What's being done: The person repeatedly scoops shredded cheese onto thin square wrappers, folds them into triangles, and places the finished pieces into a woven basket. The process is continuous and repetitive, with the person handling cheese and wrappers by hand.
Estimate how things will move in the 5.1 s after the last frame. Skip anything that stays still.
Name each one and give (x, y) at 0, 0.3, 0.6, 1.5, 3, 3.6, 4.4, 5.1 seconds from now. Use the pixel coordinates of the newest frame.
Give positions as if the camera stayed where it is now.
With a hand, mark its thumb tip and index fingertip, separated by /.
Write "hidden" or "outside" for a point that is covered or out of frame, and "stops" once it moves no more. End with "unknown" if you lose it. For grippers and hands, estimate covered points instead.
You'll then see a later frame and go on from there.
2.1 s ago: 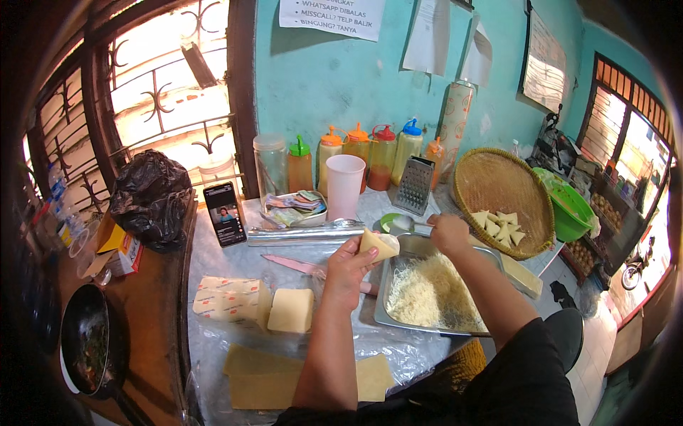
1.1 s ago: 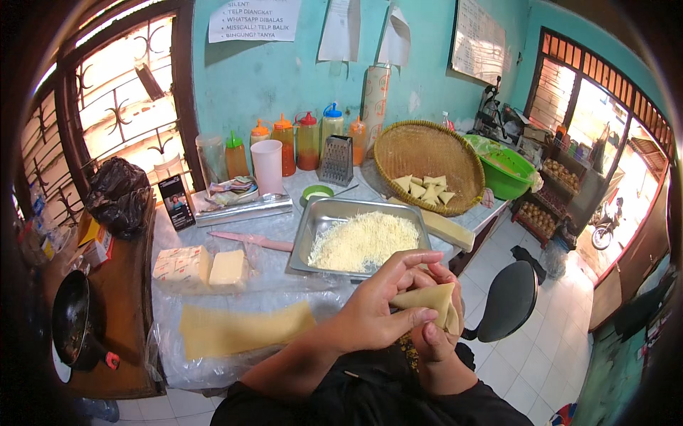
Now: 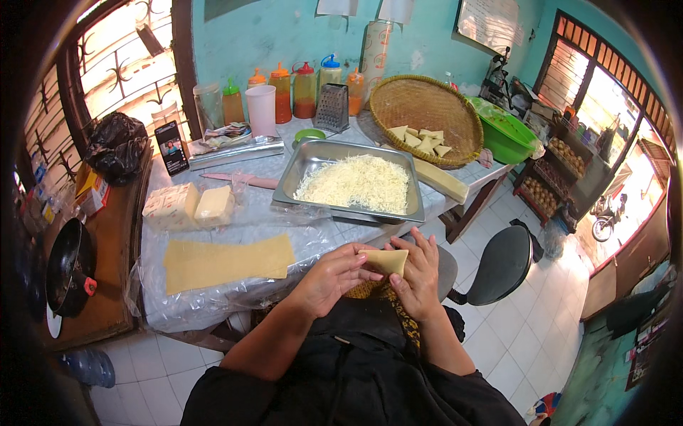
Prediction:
cheese-filled wrapper triangle: (386, 261) (383, 260) (375, 282) (425, 154) hidden hidden hidden hidden
left hand: (362, 255)/(375, 252) (367, 264)/(369, 261) (351, 279)/(345, 264) (263, 289)/(258, 276) (267, 285)/(263, 269) (279, 277)/(276, 259) (274, 270)/(267, 249) (217, 272)/(214, 260)
right hand: (388, 275)/(388, 255) (389, 272)/(381, 254) (376, 276)/(365, 256) (449, 174)/(450, 161) (459, 183)/(470, 165) (331, 273)/(325, 263) (295, 289)/(282, 261) (303, 282)/(294, 264)

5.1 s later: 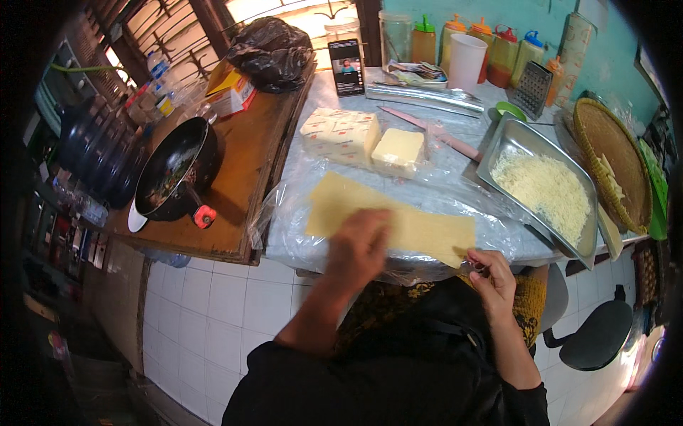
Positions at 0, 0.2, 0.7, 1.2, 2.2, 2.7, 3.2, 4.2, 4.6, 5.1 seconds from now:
left hand: (382, 230)/(383, 215) (307, 217)/(304, 202) (311, 210)/(303, 193) (442, 261)/(451, 246) (453, 241)/(456, 237) (453, 249)/(457, 241) (455, 241)/(450, 218) (453, 248)/(449, 247) stops
right hand: (469, 277)/(469, 254) (464, 279)/(462, 259) (454, 284)/(452, 265) (474, 265)/(477, 252) (472, 251)/(464, 244) (473, 250)/(465, 241) (466, 252)/(460, 242) (458, 252)/(458, 247) stops

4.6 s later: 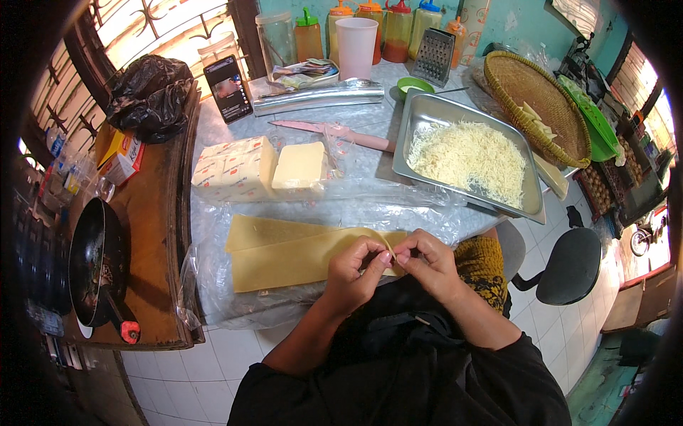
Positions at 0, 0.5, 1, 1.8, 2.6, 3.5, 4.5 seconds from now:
left hand: (388, 257)/(385, 255) (386, 256)/(385, 253) (388, 262)/(388, 257) (389, 268)/(391, 263) (387, 270)/(385, 265) (384, 270)/(384, 267) (380, 268)/(380, 267)
right hand: (399, 260)/(397, 253) (398, 260)/(399, 252) (400, 261)/(400, 255) (400, 267)/(398, 265) (395, 268)/(397, 268) (396, 275)/(396, 271) (397, 264)/(396, 260)

